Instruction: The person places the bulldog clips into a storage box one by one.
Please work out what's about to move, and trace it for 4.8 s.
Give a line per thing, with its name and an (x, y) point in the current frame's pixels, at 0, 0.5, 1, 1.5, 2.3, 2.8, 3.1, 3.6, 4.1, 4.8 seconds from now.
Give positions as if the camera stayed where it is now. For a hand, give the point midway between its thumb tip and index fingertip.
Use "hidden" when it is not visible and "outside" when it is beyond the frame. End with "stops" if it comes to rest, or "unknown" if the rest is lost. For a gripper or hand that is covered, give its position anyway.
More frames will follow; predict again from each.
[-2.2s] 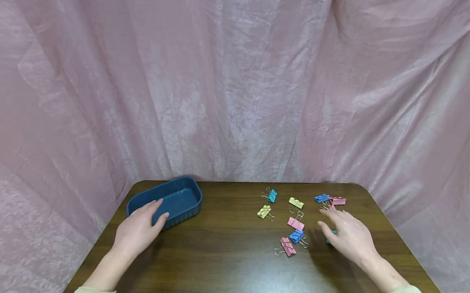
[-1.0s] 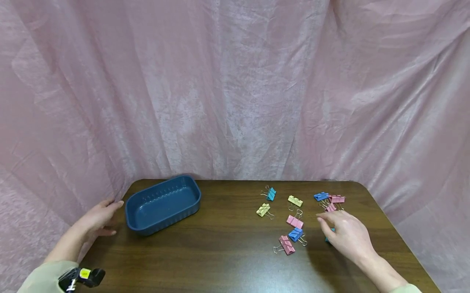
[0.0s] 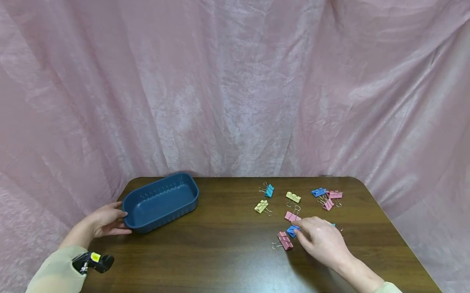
dark blue storage box: (160, 203) (160, 202) (161, 202) (166, 207) (183, 217) (198, 225) (211, 231) (223, 236) stops
left hand: (123, 207) (124, 208) (125, 209) (129, 211) (147, 217) (162, 221) (174, 225) (185, 229) stops
right hand: (291, 227) (292, 233) (295, 242) (296, 242) (297, 241) (298, 240) (299, 240) (300, 239) (301, 239) (319, 221)

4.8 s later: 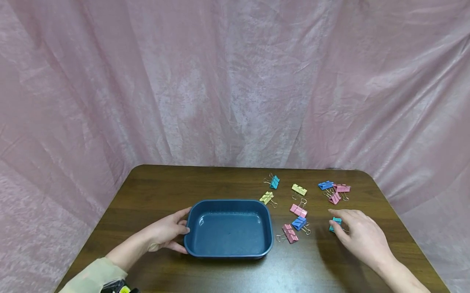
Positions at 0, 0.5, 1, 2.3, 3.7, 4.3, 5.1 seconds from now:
right hand: (326, 217) (340, 207) (346, 209) (348, 215) (347, 220) (346, 222) (344, 223)

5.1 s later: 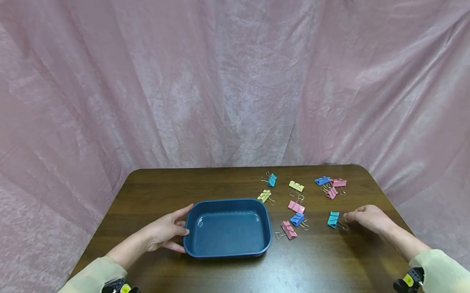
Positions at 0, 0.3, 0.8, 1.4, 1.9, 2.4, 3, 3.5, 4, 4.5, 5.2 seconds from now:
teal bulldog clip: (333, 219) (333, 219) (333, 219) (334, 219) (333, 220) (332, 219) (330, 210) (321, 204) (304, 199) (286, 198) (267, 200)
right hand: (342, 217) (341, 217) (342, 218) (341, 217) (340, 217) (339, 216) (339, 205) (331, 201) (313, 197) (296, 195) (276, 195)

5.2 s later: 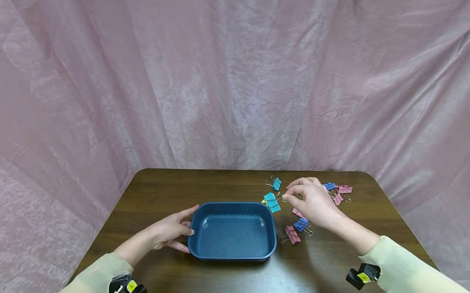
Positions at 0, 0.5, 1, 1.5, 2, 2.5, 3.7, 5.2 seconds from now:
teal bulldog clip: (272, 203) (262, 204) (254, 216) (255, 230) (257, 243) (256, 250) stops
right hand: (281, 198) (271, 199) (261, 208) (258, 222) (256, 233) (254, 240) (253, 218) (290, 180)

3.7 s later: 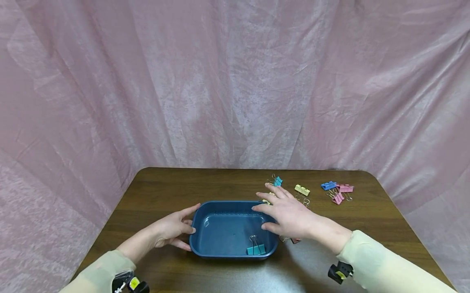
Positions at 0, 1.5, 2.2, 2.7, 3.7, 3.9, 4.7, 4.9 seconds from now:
right hand: (254, 217) (291, 179) (306, 172) (314, 171) (313, 179) (312, 185) (308, 195) (306, 197)

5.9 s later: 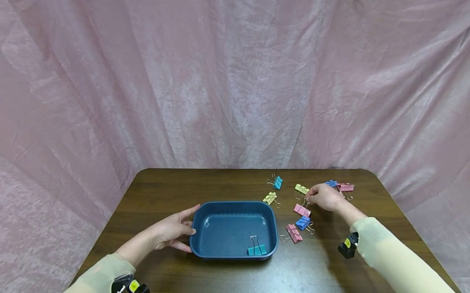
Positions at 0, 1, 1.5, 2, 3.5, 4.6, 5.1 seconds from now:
pink bulldog clip: (302, 211) (303, 209) (303, 209) (303, 208) (309, 199) (307, 194) (302, 193)
right hand: (305, 200) (305, 199) (305, 198) (305, 197) (312, 188) (309, 181) (304, 180)

